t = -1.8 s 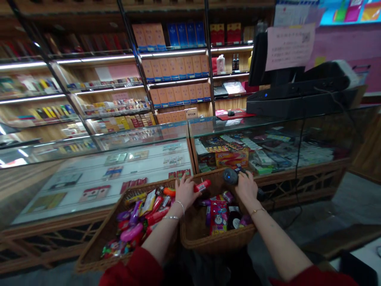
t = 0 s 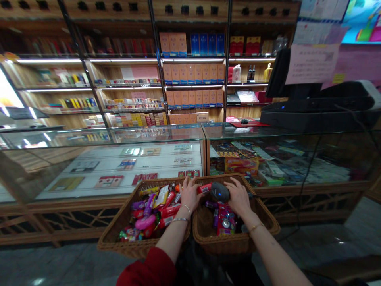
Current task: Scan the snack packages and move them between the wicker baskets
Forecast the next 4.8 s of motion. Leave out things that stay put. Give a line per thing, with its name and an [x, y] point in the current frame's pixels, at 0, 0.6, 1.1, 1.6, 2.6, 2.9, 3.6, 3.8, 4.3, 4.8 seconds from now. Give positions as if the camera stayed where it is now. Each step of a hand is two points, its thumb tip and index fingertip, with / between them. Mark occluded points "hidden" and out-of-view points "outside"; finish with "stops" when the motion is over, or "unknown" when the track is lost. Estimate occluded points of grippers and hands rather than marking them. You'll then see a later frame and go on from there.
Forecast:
red candy tube: [204, 189] [204, 189] [204, 190] [204, 190] [203, 190] [204, 190] [204, 186] [204, 186] [204, 185] [194, 187]
left hand: [202, 195]/[201, 187] [202, 196]/[201, 188] [201, 195]/[201, 188] [202, 196]/[201, 189] [202, 196]/[201, 188] [201, 196]/[201, 188] [203, 193]/[200, 186] [204, 193]/[200, 187] [203, 191]/[199, 186] [193, 193]/[190, 187]

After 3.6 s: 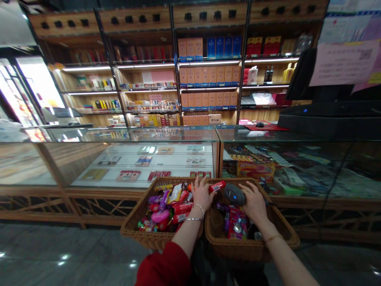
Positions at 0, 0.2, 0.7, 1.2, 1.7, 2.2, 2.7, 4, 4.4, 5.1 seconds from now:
black handheld barcode scanner: [236, 195] [237, 194] [237, 194] [231, 190] [226, 189] [225, 191] [230, 190] [258, 187] [261, 187] [263, 188]
red candy tube: [216, 187] [216, 186] [216, 185] [207, 186] [187, 182] [155, 181] hidden hidden hidden hidden
left hand: [215, 194]/[212, 187] [216, 193]/[212, 187] [216, 191]/[212, 186] [206, 192]/[203, 186] [186, 187]/[184, 185] [161, 184]/[159, 180] [171, 184]/[165, 177] [238, 206]/[238, 192] [246, 233]/[258, 214] [249, 244]/[263, 222]
right hand: [244, 200]/[237, 192] [245, 199]/[238, 192] [246, 199]/[238, 192] [241, 196]/[232, 189] [236, 194]/[227, 187] [233, 195]/[226, 188] [239, 195]/[231, 187] [265, 193]/[260, 187] [270, 195]/[264, 187] [269, 193]/[268, 187]

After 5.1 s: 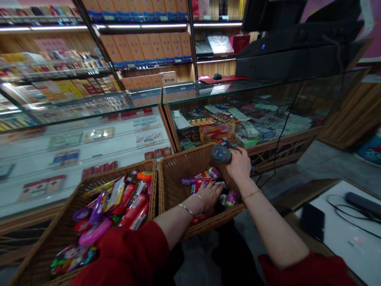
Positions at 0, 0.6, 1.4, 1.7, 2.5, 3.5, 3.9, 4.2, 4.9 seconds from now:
black handheld barcode scanner: [223, 155] [223, 155] [224, 155] [223, 155] [195, 169] [194, 176] [194, 176] [194, 176] [200, 170]
dark bottle-shaped snack with round white label: [222, 200] [222, 200] [217, 197] [208, 189] [172, 176] [172, 175] [173, 174] [173, 175] [170, 172]
left hand: [214, 214]/[225, 187] [213, 212]/[226, 187] [212, 213]/[218, 186] [205, 204]/[209, 173] [174, 187]/[169, 161] [173, 189]/[168, 162] [173, 188]/[168, 162] [174, 185]/[168, 163] [173, 184]/[162, 162]
right hand: [229, 160]/[227, 153] [229, 161]/[227, 153] [229, 160]/[227, 153] [229, 161]/[226, 154] [207, 169]/[197, 163] [203, 177]/[195, 172] [204, 177]/[195, 173] [204, 177]/[195, 172] [211, 173]/[202, 168]

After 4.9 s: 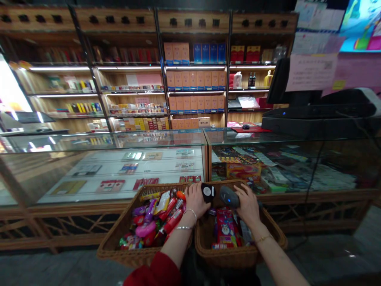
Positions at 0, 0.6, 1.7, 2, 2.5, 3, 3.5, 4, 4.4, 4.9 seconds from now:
black handheld barcode scanner: [230, 197] [230, 199] [231, 199] [231, 199] [236, 191] [252, 188] [252, 187] stops
dark bottle-shaped snack with round white label: [207, 192] [203, 188] hidden hidden [156, 231] stops
small purple and yellow candy bottle: [239, 207] [239, 207] [239, 207] [239, 207] [239, 207] [239, 207] [239, 207] [239, 207] [237, 204] [227, 190]
left hand: [207, 203]/[202, 183] [207, 198]/[196, 179] [165, 200]/[145, 188] [171, 199]/[152, 186] [205, 199]/[190, 178] [228, 209]/[220, 186] [231, 216]/[235, 204] [234, 203]/[238, 202] [233, 204]/[235, 199] [222, 191]/[225, 185]
right hand: [241, 202]/[233, 195] [238, 203]/[232, 196] [240, 203]/[233, 198] [240, 203]/[233, 198] [244, 197]/[238, 190] [259, 195]/[255, 188] [259, 196]/[257, 190] [259, 194]/[258, 191] stops

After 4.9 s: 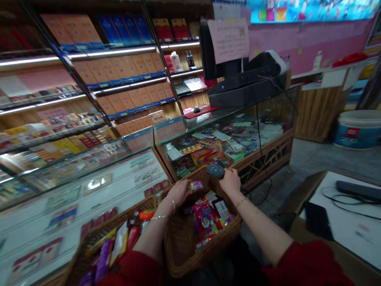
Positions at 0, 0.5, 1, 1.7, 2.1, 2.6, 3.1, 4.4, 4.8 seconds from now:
black handheld barcode scanner: [217, 171] [200, 174] [186, 189] [188, 193] stops
small purple and yellow candy bottle: [195, 187] [172, 188] [168, 191] [169, 192] [169, 192] [170, 192] [169, 192] [166, 192] [141, 209]
left hand: [190, 192]/[191, 183] [168, 199]/[165, 188] [164, 204]/[161, 192] [164, 204]/[163, 192] [163, 204]/[162, 193] [161, 205]/[163, 191] [161, 205]/[162, 192] [161, 205]/[157, 194] [135, 226]/[130, 216]
right hand: [222, 177]/[222, 174] [209, 175]/[205, 172] [196, 190]/[189, 185] [197, 192]/[190, 189] [197, 193]/[189, 189] [196, 194]/[189, 190] [196, 194]/[189, 190] [198, 192]/[192, 189] [198, 194]/[193, 190]

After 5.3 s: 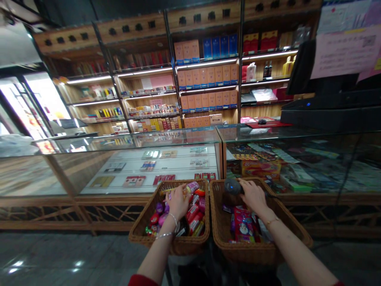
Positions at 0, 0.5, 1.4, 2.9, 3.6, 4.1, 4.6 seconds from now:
black handheld barcode scanner: [234, 186] [232, 187] [240, 187] [271, 187] stops
small purple and yellow candy bottle: [190, 188] [189, 197] hidden [193, 197] hidden hidden hidden
red and pink snack pouch: [243, 225] [243, 225] [243, 225] [245, 222] [249, 206] [249, 219] [247, 218]
left hand: [187, 195]/[186, 186] [192, 200]/[190, 189] [213, 198]/[208, 185] [248, 223]/[245, 205] [231, 194]/[237, 193] [235, 214]/[238, 201] [230, 226]/[238, 208]
right hand: [244, 193]/[238, 184] [243, 194]/[237, 183] [251, 192]/[245, 182] [278, 197]/[273, 186] stops

